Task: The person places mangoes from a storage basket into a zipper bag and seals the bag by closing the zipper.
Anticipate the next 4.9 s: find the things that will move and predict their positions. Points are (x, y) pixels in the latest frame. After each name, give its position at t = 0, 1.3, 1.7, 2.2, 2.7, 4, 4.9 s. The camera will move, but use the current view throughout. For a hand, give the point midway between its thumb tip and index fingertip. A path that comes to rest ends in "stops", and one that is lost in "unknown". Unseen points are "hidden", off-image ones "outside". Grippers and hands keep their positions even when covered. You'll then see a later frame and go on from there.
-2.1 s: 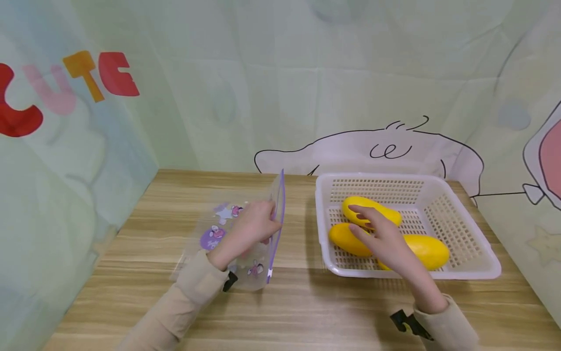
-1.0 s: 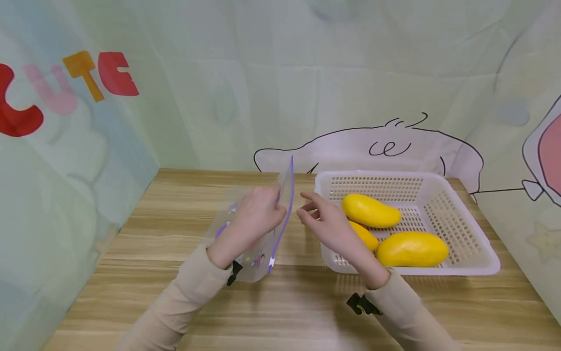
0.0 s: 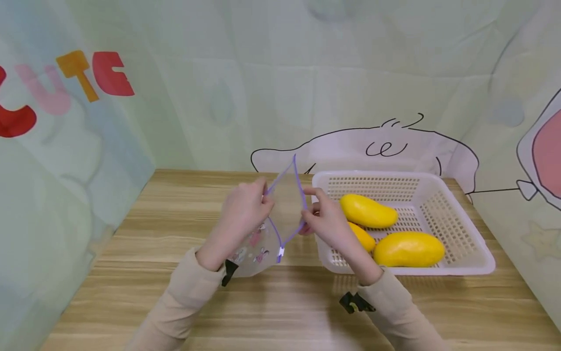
left hand: (257, 199) (223, 193) (225, 192) (249, 194) (257, 194) (259, 197) (260, 200)
right hand: (290, 200) (310, 208) (311, 209) (300, 208) (299, 209) (314, 221) (323, 229)

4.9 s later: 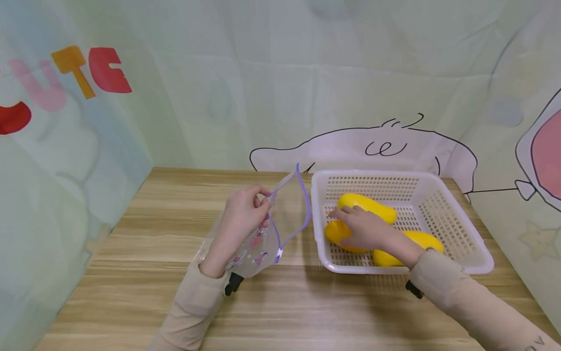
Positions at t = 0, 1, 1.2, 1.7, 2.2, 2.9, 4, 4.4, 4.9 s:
clear zipper bag with purple zip: (263, 226) (263, 228) (263, 228) (262, 227) (263, 227) (265, 225) (276, 231) (278, 232) (283, 232)
small orange-yellow mango: (347, 236) (348, 235) (348, 235) (349, 235) (347, 223) (334, 206) (310, 199) (307, 204) (277, 236)
left hand: (260, 199) (260, 200) (260, 200) (260, 200) (262, 197) (265, 195) (274, 197) (275, 195) (271, 191)
right hand: (323, 229) (325, 231) (326, 231) (326, 228) (327, 211) (318, 191) (297, 179) (292, 185) (297, 193)

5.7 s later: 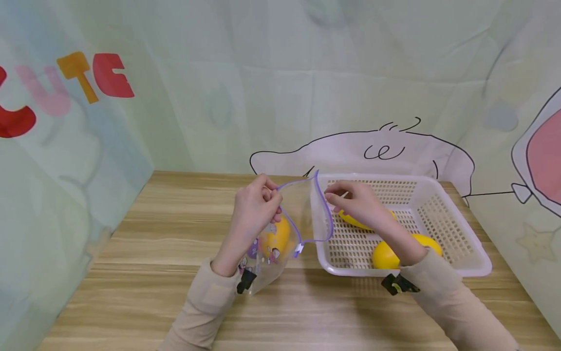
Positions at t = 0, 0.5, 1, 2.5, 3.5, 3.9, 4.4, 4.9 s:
right hand: (315, 195) (322, 199) (332, 204) (340, 209) (341, 210) (341, 206) (340, 200) (337, 199)

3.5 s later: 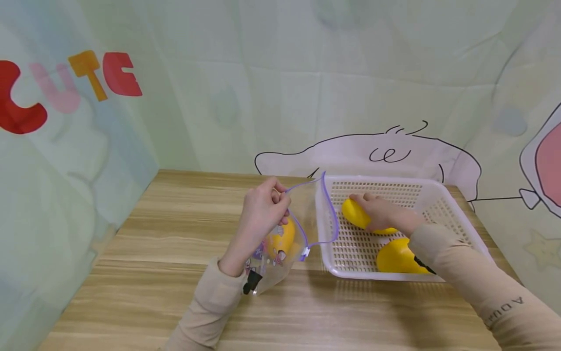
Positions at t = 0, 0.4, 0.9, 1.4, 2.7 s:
long yellow mango: (369, 215) (370, 212) (368, 212) (363, 211) (356, 202)
right hand: (346, 212) (345, 208) (345, 202) (342, 201) (341, 186)

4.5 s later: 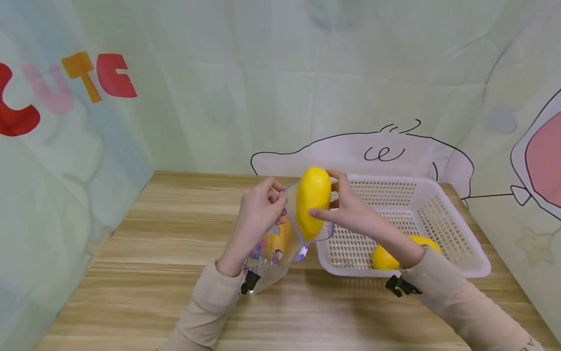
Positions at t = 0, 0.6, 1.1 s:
long yellow mango: (313, 204) (292, 216) (293, 213)
right hand: (307, 190) (305, 198) (322, 198)

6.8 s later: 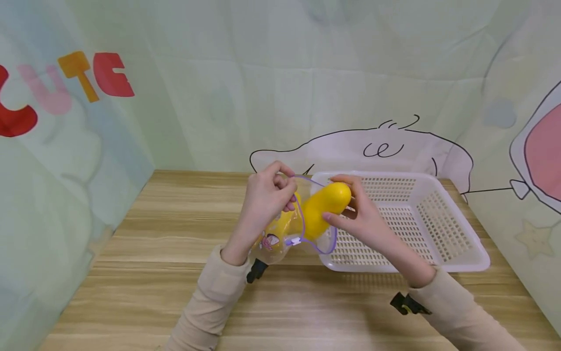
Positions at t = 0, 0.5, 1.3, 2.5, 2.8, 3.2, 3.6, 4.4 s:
long yellow mango: (280, 220) (277, 223) hidden hidden hidden hidden hidden (268, 217)
large yellow mango: (323, 210) (309, 217) (298, 222) stops
left hand: (285, 180) (288, 182) (289, 185) (294, 188) (297, 191) (297, 192) (297, 197) (294, 240)
right hand: (316, 197) (307, 210) (302, 212) (324, 198) (326, 193) stops

